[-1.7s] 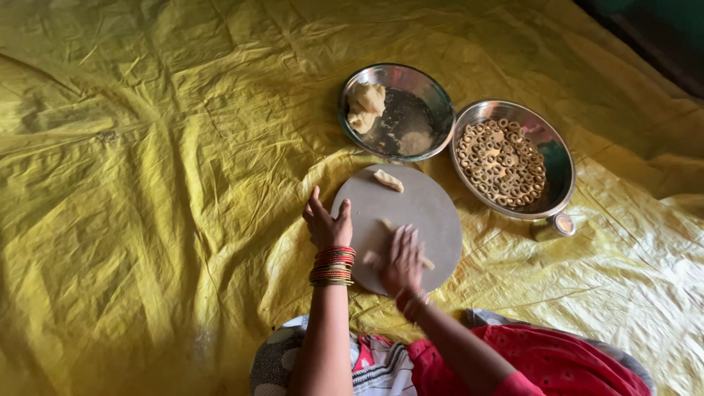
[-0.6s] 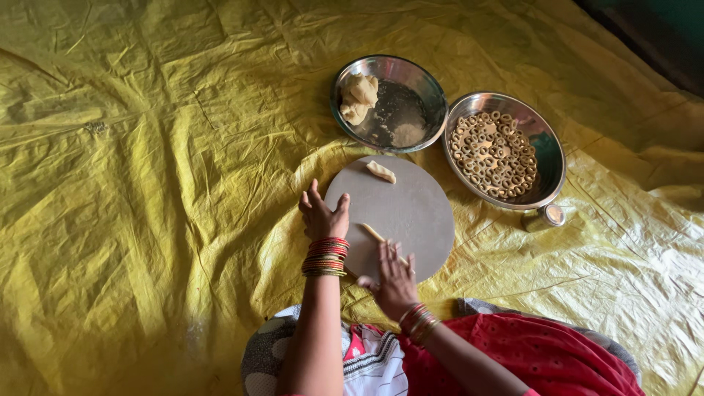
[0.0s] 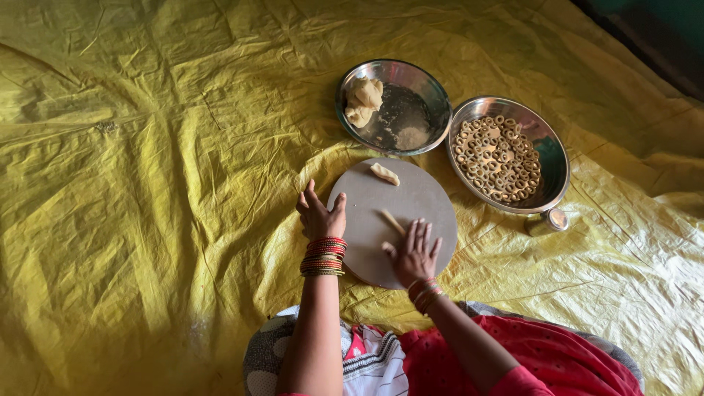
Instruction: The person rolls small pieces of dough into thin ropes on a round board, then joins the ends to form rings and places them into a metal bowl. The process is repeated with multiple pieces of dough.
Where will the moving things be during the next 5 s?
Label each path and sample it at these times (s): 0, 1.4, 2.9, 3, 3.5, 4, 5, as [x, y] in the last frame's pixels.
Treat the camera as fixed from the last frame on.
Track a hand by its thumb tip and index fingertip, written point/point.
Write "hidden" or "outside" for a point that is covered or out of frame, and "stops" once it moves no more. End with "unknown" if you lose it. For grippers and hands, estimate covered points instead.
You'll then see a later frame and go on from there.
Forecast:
thin dough rope: [404, 232] [384, 253] [406, 228] [404, 233] [390, 248] [382, 245] [383, 253]
right hand: [379, 249]/[410, 223] [369, 252]/[384, 212] [408, 221]/[433, 194] [393, 242]/[419, 212] [388, 204]/[421, 182] [357, 228]/[379, 195] [346, 243]/[367, 206]

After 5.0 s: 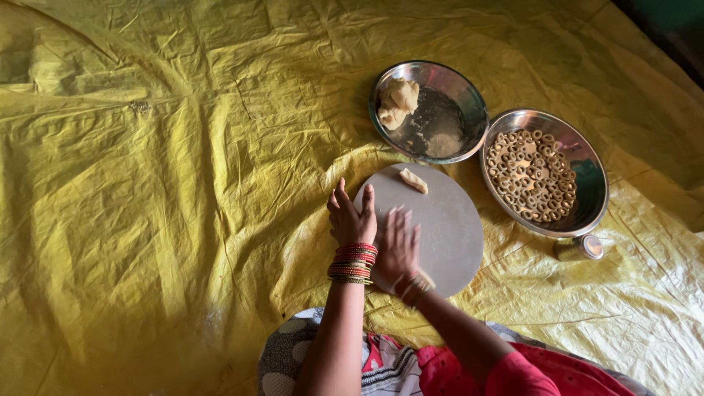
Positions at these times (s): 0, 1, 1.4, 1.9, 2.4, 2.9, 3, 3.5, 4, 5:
thin dough rope: [405, 259] [442, 212] [408, 211] [419, 248] [425, 250] [420, 243] [422, 249] [416, 238] [414, 255] [407, 231]
left hand: [370, 187]/[339, 179] [375, 189]/[344, 181] [370, 186]/[342, 179] [368, 186]/[343, 181] [362, 186]/[338, 182] [367, 188]/[341, 182] [367, 187]/[340, 181] [366, 189]/[339, 183] [368, 191]/[344, 186] [382, 212]/[373, 198]
right hand: [369, 244]/[394, 209] [451, 214]/[457, 216] [422, 212]/[426, 207] [460, 226]/[480, 209] [377, 222]/[402, 190] [373, 212]/[397, 179] [372, 226]/[397, 191] [372, 207]/[394, 175] [366, 235]/[381, 200] [414, 213]/[431, 192]

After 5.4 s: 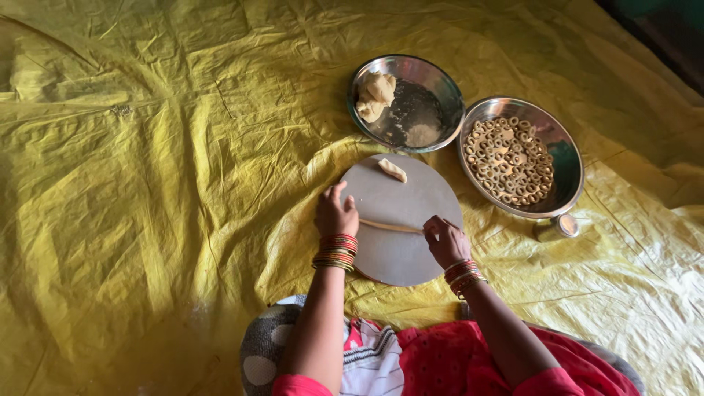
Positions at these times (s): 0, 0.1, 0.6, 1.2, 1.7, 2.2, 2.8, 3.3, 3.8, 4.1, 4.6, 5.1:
thin dough rope: [389, 227] [388, 232] [391, 239] [383, 238] [381, 238] [384, 245] [382, 240] [383, 219] [381, 218] [385, 249] [382, 256] [380, 245]
left hand: [350, 197]/[343, 183] [345, 192]/[336, 178] [319, 187]/[301, 177] [318, 182]/[298, 177] [316, 181]/[296, 178] [314, 179]/[297, 176] [314, 179]/[298, 177] [311, 180]/[296, 178] [308, 182]/[292, 179] [307, 180]/[292, 179] [311, 181]/[296, 180] [316, 180]/[301, 179]
right hand: [427, 234]/[427, 229] [432, 239]/[432, 234] [378, 198]/[401, 168] [359, 205]/[387, 180] [349, 209]/[378, 179] [348, 217]/[373, 184] [344, 207]/[368, 176] [338, 195]/[362, 164] [336, 195]/[359, 164] [347, 241]/[362, 201] [357, 208]/[381, 175] [364, 217]/[388, 186]

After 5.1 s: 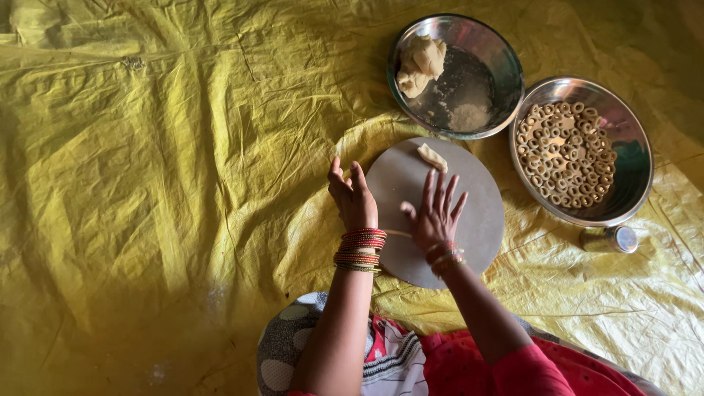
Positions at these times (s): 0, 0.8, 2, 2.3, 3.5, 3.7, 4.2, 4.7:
thin dough rope: [414, 236] [415, 252] [413, 228] [420, 224] [423, 220] [422, 218] [439, 224] [422, 224]
left hand: [353, 164]/[334, 158] [359, 161]/[339, 155] [351, 160]/[333, 154] [346, 158]/[328, 154] [370, 206]/[372, 210] [376, 214]/[378, 217] [420, 216]/[419, 209] [416, 199]/[415, 190]
right hand: [401, 206]/[433, 174] [390, 232]/[421, 197] [400, 184]/[435, 153] [375, 186]/[405, 152] [474, 239]/[475, 232] [466, 235]/[467, 225] [428, 232]/[436, 207] [424, 234]/[420, 222]

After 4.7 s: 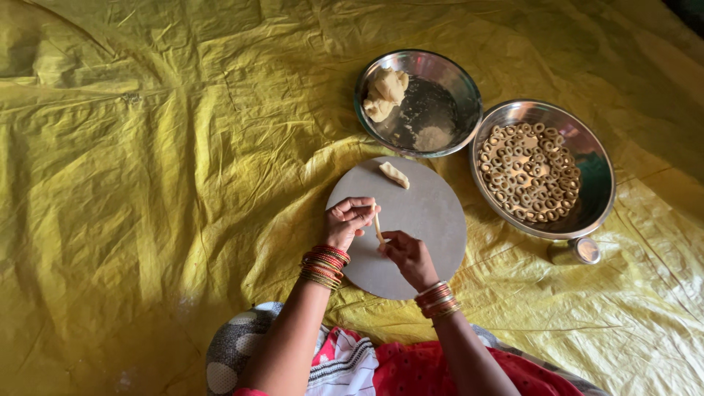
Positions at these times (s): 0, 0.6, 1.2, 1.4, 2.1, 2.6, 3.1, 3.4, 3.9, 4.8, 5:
thin dough rope: [381, 236] [390, 237] [403, 242] [402, 243] [402, 241] [404, 244] [406, 245] [409, 237] [398, 234] [405, 236] [405, 236]
small dough ring: hidden hidden hidden hidden hidden hidden hidden [369, 236] [375, 235] [383, 235] [384, 234]
left hand: [371, 213]/[372, 205] [380, 219]/[384, 209] [381, 239]/[392, 226] [385, 244]/[393, 228] [390, 251]/[394, 228] [384, 245]/[385, 221] [380, 244]/[379, 222] [373, 235]/[372, 218] [380, 235]/[377, 216] [379, 226]/[377, 216] [381, 233]/[377, 218]
right hand: [383, 247]/[381, 235] [393, 241]/[382, 241] [407, 233]/[394, 237] [407, 233]/[394, 238] [392, 243]/[390, 240] [397, 240]/[393, 243] [397, 240]/[393, 242] [403, 237]/[402, 235] [390, 244]/[389, 228] [391, 239]/[384, 234] [392, 239]/[385, 234]

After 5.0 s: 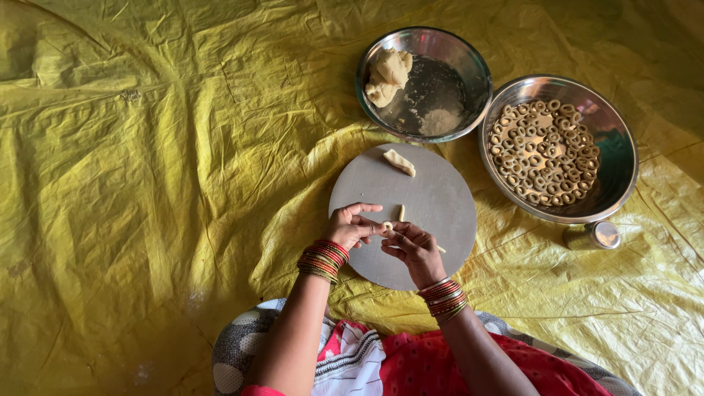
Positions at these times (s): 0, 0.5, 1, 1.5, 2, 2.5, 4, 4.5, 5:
left hand: [383, 227]/[379, 212] [378, 216]/[379, 209] [382, 226]/[382, 213] [381, 221]/[382, 210] [381, 216]/[368, 199] [384, 228]/[378, 205] [373, 208]/[367, 211] [380, 221]/[381, 208] [386, 226]/[391, 219]
right hand: [394, 233]/[388, 228] [391, 234]/[384, 228] [390, 235]/[385, 225] [390, 235]/[383, 231] [390, 236]/[384, 229] [390, 236]/[385, 228] [410, 230]/[428, 215] [401, 231]/[399, 227] [408, 222]/[401, 224]

